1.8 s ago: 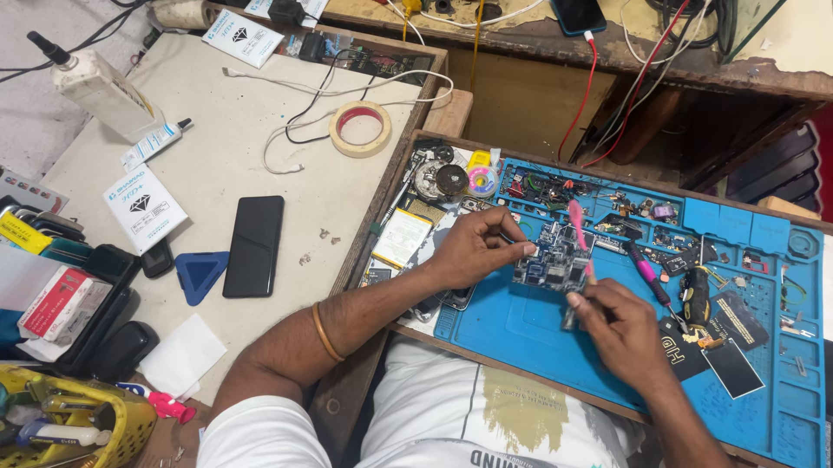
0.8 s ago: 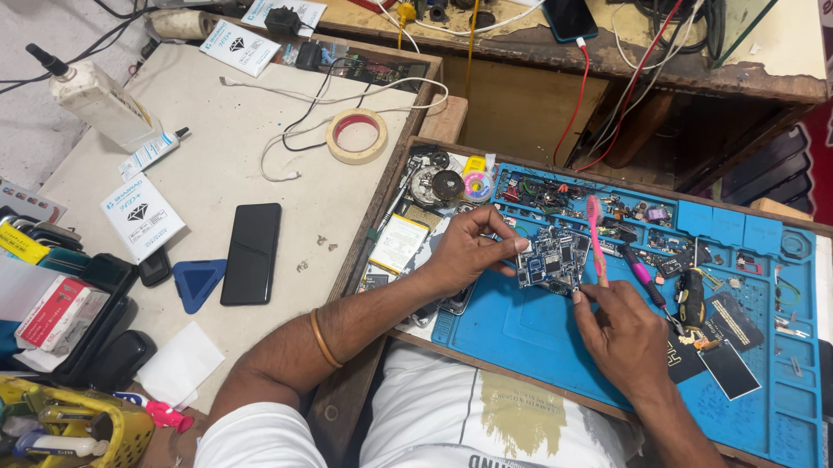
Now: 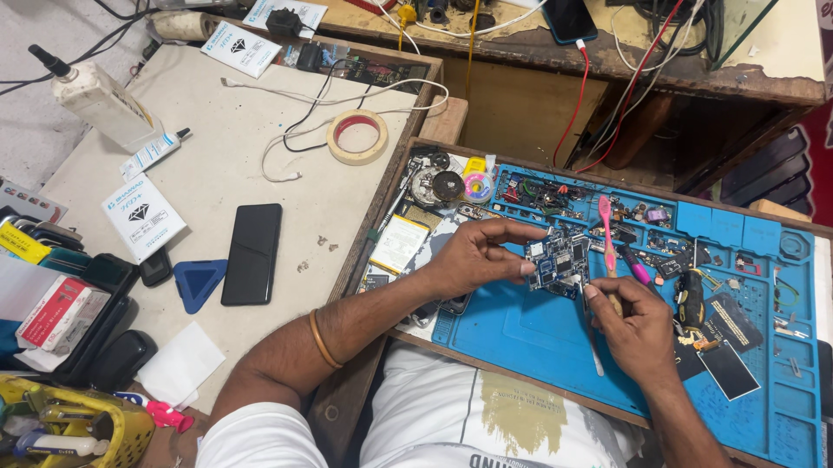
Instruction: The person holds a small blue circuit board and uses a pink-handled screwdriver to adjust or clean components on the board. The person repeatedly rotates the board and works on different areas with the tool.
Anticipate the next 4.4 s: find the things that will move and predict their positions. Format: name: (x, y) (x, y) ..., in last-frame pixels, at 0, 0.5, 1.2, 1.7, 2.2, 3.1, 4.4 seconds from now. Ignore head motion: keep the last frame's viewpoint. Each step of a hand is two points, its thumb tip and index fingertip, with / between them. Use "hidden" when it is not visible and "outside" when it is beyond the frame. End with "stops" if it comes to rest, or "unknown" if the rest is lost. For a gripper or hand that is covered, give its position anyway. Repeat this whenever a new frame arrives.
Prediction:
left hand: (525, 268)/(542, 235) (521, 256)/(535, 227) (523, 258)/(535, 230) (523, 252)/(534, 223) (523, 253)/(535, 225) (517, 238)/(533, 230) (519, 242)/(526, 236)

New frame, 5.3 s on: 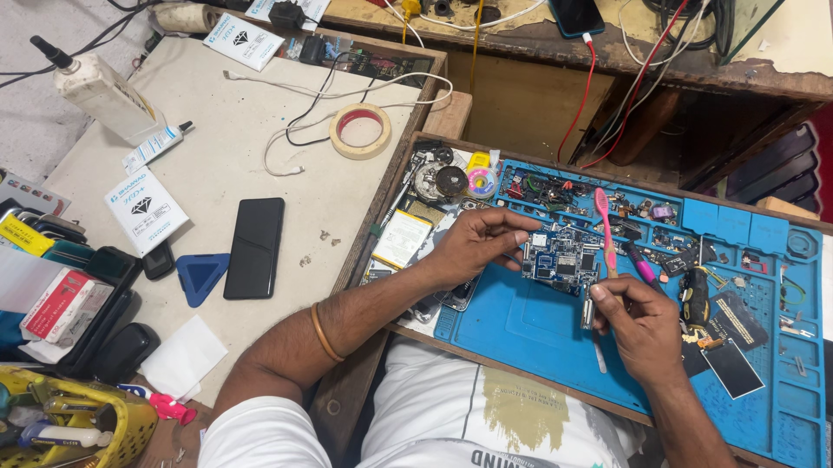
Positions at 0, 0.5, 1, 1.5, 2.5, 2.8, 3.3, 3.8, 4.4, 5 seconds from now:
small blue circuit board: (562, 257) (564, 258) (564, 258) (563, 258) (571, 252) (563, 252) (544, 234) (541, 229) (541, 237) (551, 251)
pink toothbrush: (609, 250) (609, 250) (607, 250) (608, 251) (609, 265) (604, 259) (566, 287) (635, 262) (575, 304) (575, 304)
pink and black screwdriver: (647, 272) (647, 272) (647, 272) (647, 272) (647, 272) (647, 272) (647, 272) (648, 272) (650, 273) (651, 330)
left hand: (522, 238)/(538, 228) (524, 238)/(541, 229) (524, 238)/(540, 231) (522, 238)/(537, 230) (535, 278)/(545, 216) (541, 283)/(545, 215) (530, 268)/(526, 204) (524, 260)/(517, 202) (526, 267)/(526, 203) (530, 250)/(524, 220)
right hand: (599, 293)/(591, 294) (599, 293)/(591, 294) (598, 294)/(591, 293) (598, 294)/(591, 295) (614, 290)/(600, 300) (606, 287)/(593, 290) (575, 321)/(573, 284) (634, 286)/(638, 253) (644, 284)/(661, 271) (633, 319)/(644, 298)

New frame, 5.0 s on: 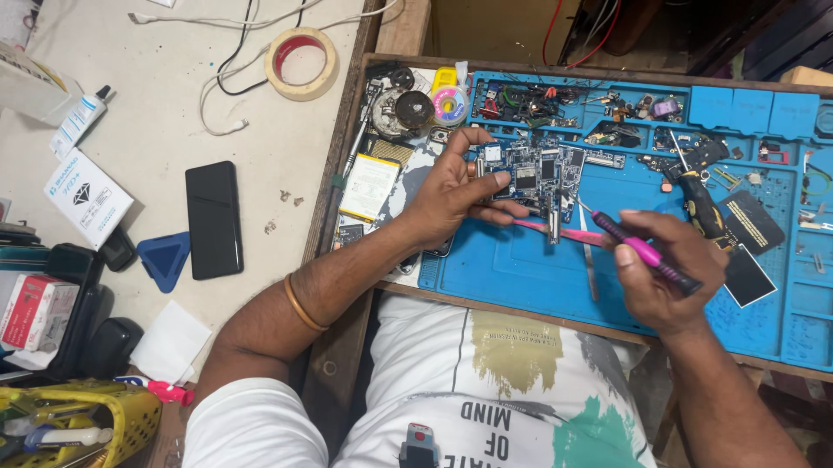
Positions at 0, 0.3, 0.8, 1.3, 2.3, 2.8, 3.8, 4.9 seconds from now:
small blue circuit board: (527, 174) (526, 175) (528, 203) (527, 184) (659, 129) (618, 138) (529, 177) (518, 172)
pink and black screwdriver: (642, 250) (622, 247) (621, 223) (638, 212) (706, 194) (675, 199) (603, 243) (576, 245)
left hand: (503, 176)/(495, 141) (505, 179)/(499, 134) (525, 201)/(536, 191) (501, 184)/(508, 181) (438, 118)/(435, 110) (393, 95)/(393, 77) (503, 187)/(511, 136) (498, 190)/(508, 134)
right hand: (621, 240)/(634, 214) (603, 240)/(606, 216) (614, 226)/(597, 202) (629, 213)/(620, 194) (667, 186)/(695, 182) (637, 191)/(662, 189) (588, 234)/(588, 210) (558, 238)/(554, 210)

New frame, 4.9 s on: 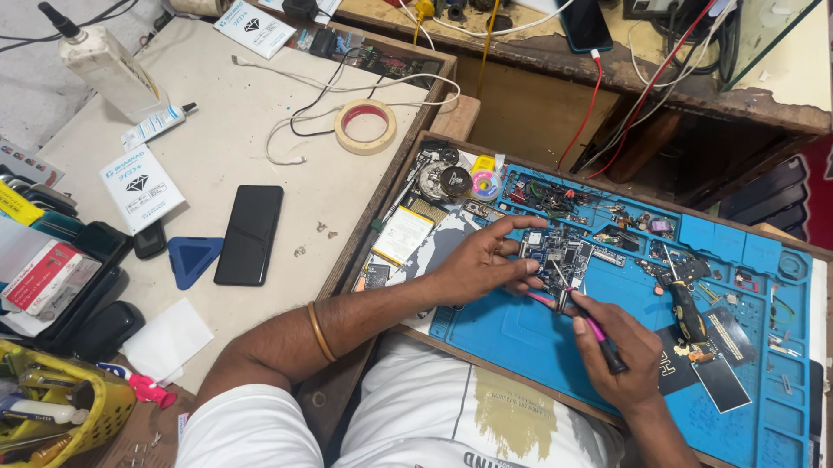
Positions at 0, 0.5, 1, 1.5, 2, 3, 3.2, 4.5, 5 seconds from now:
small blue circuit board: (549, 255) (545, 262) (538, 263) (542, 263) (535, 258) (528, 241) (525, 238) (525, 243) (532, 236)
pink and black screwdriver: (594, 329) (588, 339) (598, 336) (591, 346) (602, 349) (593, 343) (594, 344) (606, 337) (608, 337)
left hand: (530, 266)/(545, 223) (529, 280)/(533, 241) (528, 284)/(529, 242) (529, 303)/(558, 219) (521, 285)/(550, 215) (506, 223)/(545, 206) (502, 213)/(544, 207) (528, 273)/(540, 200) (531, 286)/(540, 187)
right hand: (578, 320)/(577, 293) (572, 334)/(567, 309) (584, 330)/(579, 304) (573, 337)/(571, 309) (585, 337)/(584, 311) (574, 334)/(573, 307) (573, 334)/(572, 307) (587, 331)/(589, 302) (591, 331)/(595, 301)

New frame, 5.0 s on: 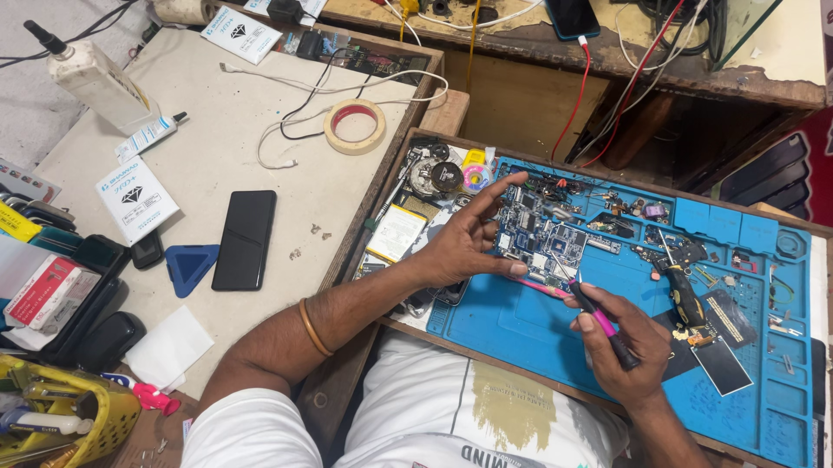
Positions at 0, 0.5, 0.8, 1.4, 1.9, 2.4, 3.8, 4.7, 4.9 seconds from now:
small blue circuit board: (519, 224) (525, 227) (526, 232) (524, 225) (516, 217) (518, 223) (494, 201) (507, 216) (511, 219)
pink and black screwdriver: (601, 321) (596, 324) (589, 323) (595, 323) (574, 328) (588, 327) (597, 322) (587, 318) (586, 319)
left hand: (521, 275)/(525, 174) (524, 275)/(525, 181) (522, 280)/(526, 187) (524, 271)/(520, 179) (522, 262)/(512, 173) (522, 271)/(519, 180) (489, 213)/(500, 164) (501, 234)/(519, 178) (503, 238)/(520, 179)
right hand: (584, 316)/(587, 286) (577, 318)/(575, 288) (570, 320)/(568, 290) (576, 316)/(574, 288) (559, 324)/(556, 296) (570, 320)/(567, 292) (579, 317)/(579, 289) (568, 311)/(571, 284) (567, 310)/(569, 284)

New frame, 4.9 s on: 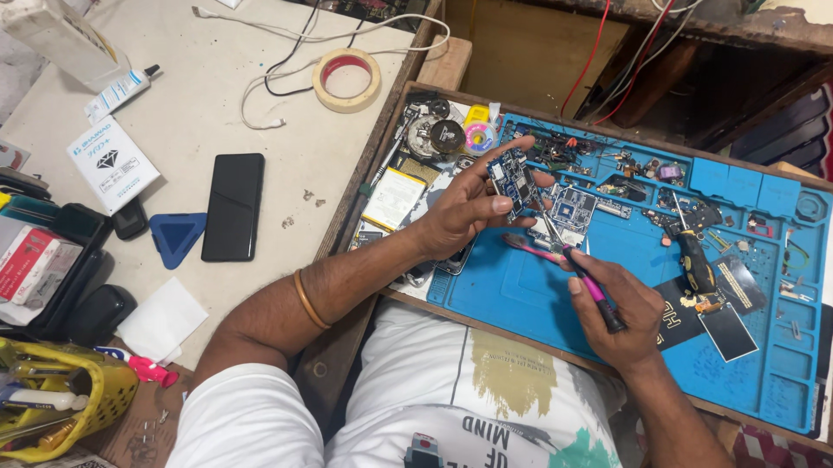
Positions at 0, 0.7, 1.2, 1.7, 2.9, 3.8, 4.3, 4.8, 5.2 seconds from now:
small blue circuit board: (515, 183) (503, 170) (506, 176) (509, 177) (536, 236) (537, 253) (530, 219) (517, 199) (528, 229)
pink and black screwdriver: (592, 289) (583, 302) (590, 303) (594, 303) (624, 309) (596, 304) stops
left hand: (507, 204)/(526, 139) (482, 165)/(525, 145) (479, 160)/(535, 157) (481, 166)/(537, 156) (520, 283)/(568, 197) (521, 295)/(572, 211) (525, 266)/(551, 169) (487, 171)/(546, 168) (506, 196)/(569, 217)
right hand: (572, 279)/(576, 252) (565, 293)/(564, 267) (567, 294)/(570, 265) (574, 295)/(574, 267) (602, 295)/(606, 269) (575, 296)/(587, 267) (575, 299)/(582, 269) stops

